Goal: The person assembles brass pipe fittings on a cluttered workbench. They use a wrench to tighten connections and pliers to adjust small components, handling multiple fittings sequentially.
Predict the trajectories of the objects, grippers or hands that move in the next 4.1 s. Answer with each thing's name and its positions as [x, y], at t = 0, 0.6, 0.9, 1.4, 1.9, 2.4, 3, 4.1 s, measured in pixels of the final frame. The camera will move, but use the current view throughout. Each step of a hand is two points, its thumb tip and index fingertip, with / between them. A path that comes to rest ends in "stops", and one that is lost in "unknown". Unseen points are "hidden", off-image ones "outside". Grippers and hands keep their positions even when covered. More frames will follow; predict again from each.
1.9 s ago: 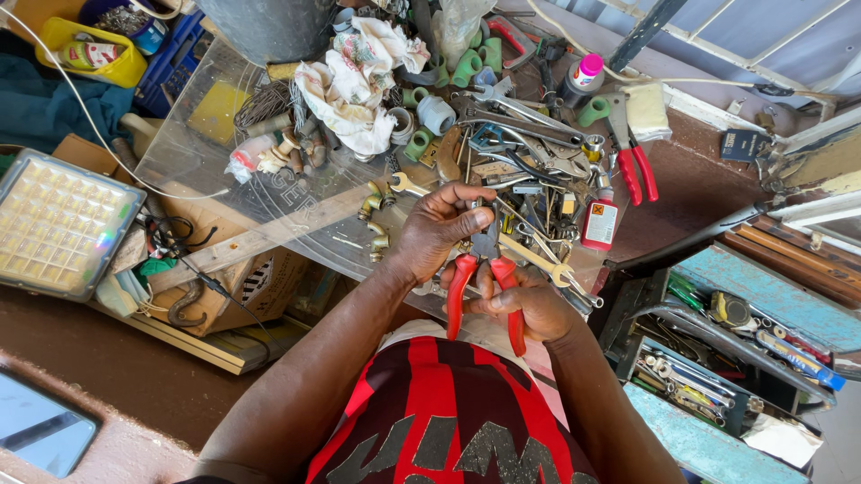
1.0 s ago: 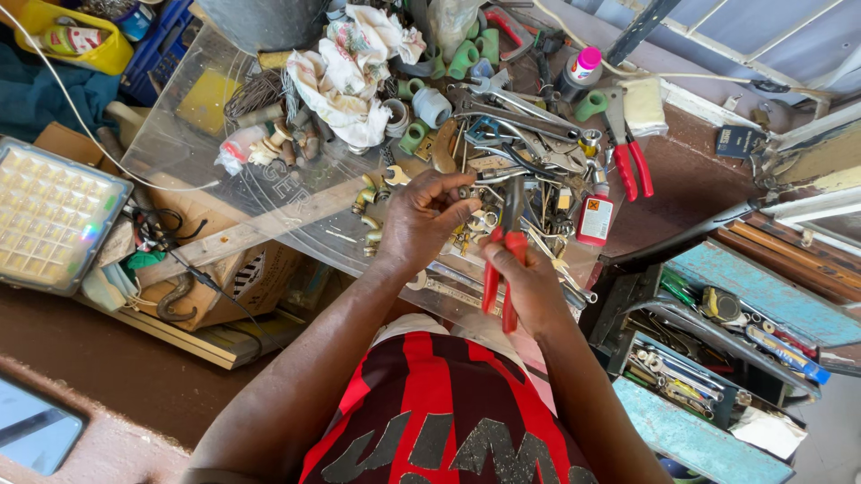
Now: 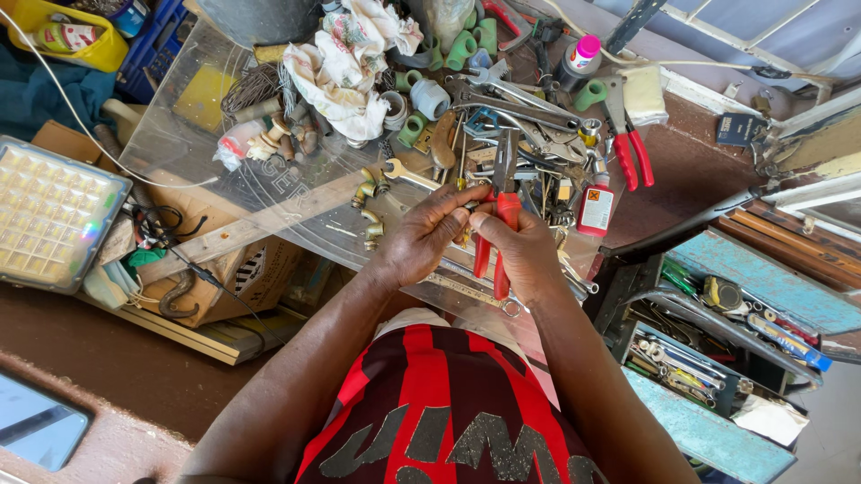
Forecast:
red-handled combination pliers: [503, 208] [501, 236] [496, 254] [496, 255] [492, 253] [492, 256] [488, 262] [504, 235]
small metal ring: [472, 206] [459, 204] [461, 204] [465, 207] [465, 201] [460, 206] [452, 210] [451, 205]
left hand: [466, 212]/[486, 188] [460, 216]/[465, 200] [457, 215]/[463, 199] [455, 216]/[470, 201] [456, 213]/[472, 195] [462, 220]/[469, 199] [456, 222]/[462, 205] [441, 201]/[459, 195]
right hand: [481, 220]/[477, 218] [485, 255]/[491, 240] [481, 276]/[490, 259] [479, 273]/[487, 257] [471, 269]/[492, 242] [466, 273]/[495, 255] [461, 276]/[491, 264] [479, 246]/[490, 231]

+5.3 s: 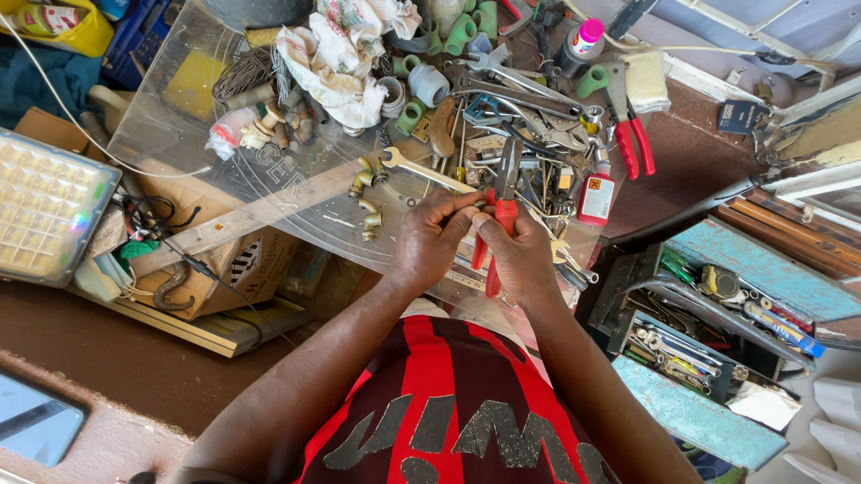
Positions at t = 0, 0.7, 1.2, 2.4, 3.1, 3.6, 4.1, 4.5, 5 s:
red-handled combination pliers: [500, 211] [504, 209] [503, 210] [504, 212] [507, 214] [500, 222] [496, 232] [497, 227] [502, 224]
small metal ring: [480, 207] [480, 209] [480, 213] [470, 213] [471, 224] hidden hidden hidden hidden
left hand: [475, 212]/[481, 193] [469, 206]/[483, 211] [472, 209]/[471, 206] [455, 208]/[457, 212] [460, 222]/[470, 201] [451, 230]/[473, 226] [475, 239]/[478, 239] [467, 232]/[476, 239] [478, 241]/[481, 232]
right hand: [481, 221]/[478, 215] [485, 221]/[488, 218] [492, 224]/[489, 224] [500, 230]/[489, 212] [502, 234]/[493, 217] [496, 241]/[490, 233] [486, 252]/[490, 244] [490, 246]/[486, 243] [501, 240]/[491, 237]

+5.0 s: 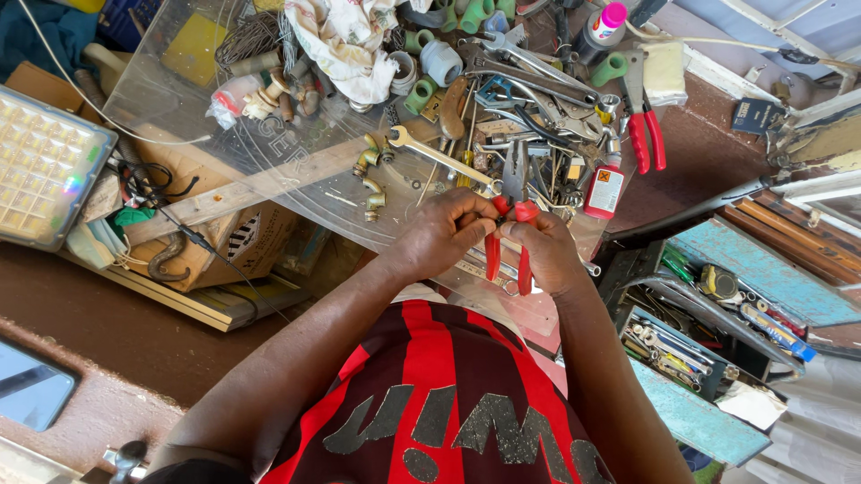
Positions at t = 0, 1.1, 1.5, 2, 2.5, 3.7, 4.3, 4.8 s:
left hand: [490, 226]/[493, 217] [493, 215]/[497, 209] [487, 211]/[492, 212] [481, 212]/[491, 209] [484, 209]/[484, 200] [472, 216]/[475, 221] [482, 226]/[487, 215] [483, 237]/[484, 234]
right hand: [511, 227]/[500, 222] [515, 223]/[504, 215] [507, 227]/[502, 218] [519, 228]/[505, 207] [503, 221]/[495, 212] [479, 229]/[483, 223] [501, 222]/[491, 218] [498, 228]/[497, 229]

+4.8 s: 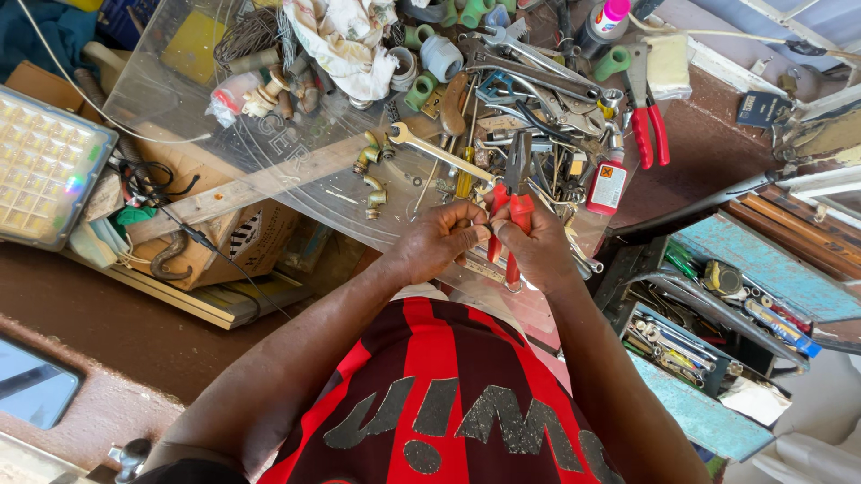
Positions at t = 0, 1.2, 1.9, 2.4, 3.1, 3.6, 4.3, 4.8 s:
red-handled combination pliers: [513, 203] [490, 240] [490, 241] [483, 237] [498, 237] [510, 242] [519, 247] [519, 235]
left hand: [484, 234]/[485, 230] [452, 182]/[459, 179] [451, 188]/[454, 180] [449, 183]/[449, 174] [461, 179]/[468, 179] [473, 181]/[466, 185] [481, 175]/[468, 184] [480, 170]/[493, 170]
right hand: [499, 224]/[498, 225] [499, 251]/[480, 255] [490, 248]/[476, 250] [481, 240]/[466, 248] [508, 239]/[473, 242] [513, 263]/[475, 243] [523, 271]/[478, 250] [511, 261]/[493, 245]

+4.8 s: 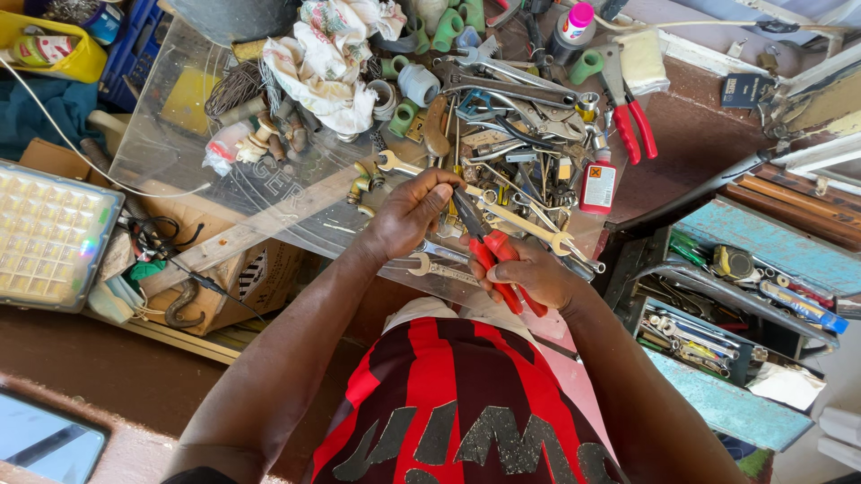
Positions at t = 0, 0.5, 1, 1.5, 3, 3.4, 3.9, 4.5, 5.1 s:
red-handled combination pliers: [490, 246] [477, 271] [488, 255] [484, 251] [476, 233] stops
small metal ring: hidden hidden hidden hidden [432, 229] [434, 227] [443, 243] [447, 234] [448, 247]
left hand: [448, 188]/[463, 186] [460, 210]/[450, 212] [453, 195]/[441, 229] [448, 207]/[439, 229] [424, 229]/[427, 245] [425, 224]/[427, 242] [433, 241]/[459, 221] [437, 236]/[451, 228] [443, 249]/[446, 253]
right hand: [491, 272]/[473, 258] [490, 295]/[468, 277] [498, 281]/[489, 231] [495, 273]/[493, 226] [471, 254]/[491, 204] [452, 244]/[456, 219] [494, 217]/[484, 210] [486, 224]/[467, 228] [450, 245]/[451, 251]

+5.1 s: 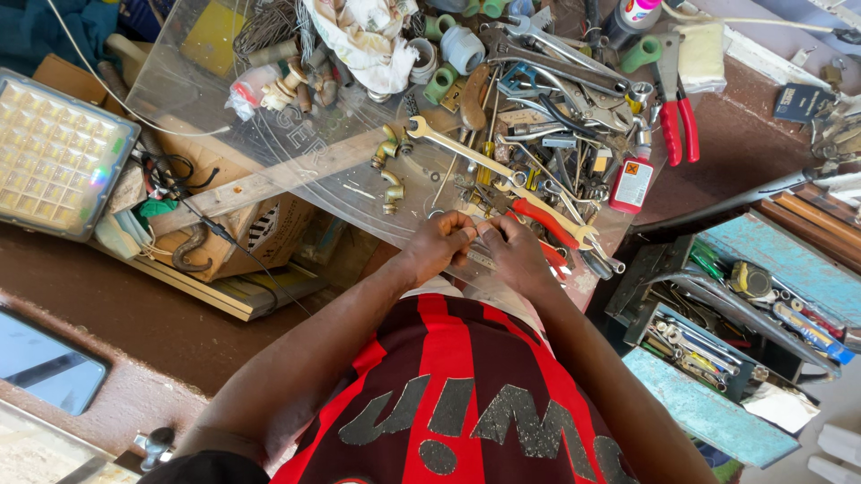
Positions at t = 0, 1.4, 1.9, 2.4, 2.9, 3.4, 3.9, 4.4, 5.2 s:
small metal ring: [479, 229] [483, 222] hidden hidden hidden [495, 222] [492, 219] stops
brass elbow fitting: [393, 191] [393, 191] [398, 184] [414, 206] [452, 219] [461, 217] [470, 220] stops
left hand: [473, 229]/[475, 234] [477, 223]/[480, 218] [414, 195]/[389, 182] [416, 190]/[416, 190] [437, 193]/[473, 208] [428, 179]/[482, 202] [432, 181]/[488, 203] [444, 186]/[484, 204] [449, 192]/[486, 217]
right hand: [483, 227]/[481, 233] [491, 227]/[489, 222] [513, 229]/[508, 233] [514, 232]/[508, 235] [509, 228]/[504, 229] [505, 225]/[501, 225] [500, 221]/[496, 219] [494, 221]/[490, 220] [489, 223]/[494, 223]

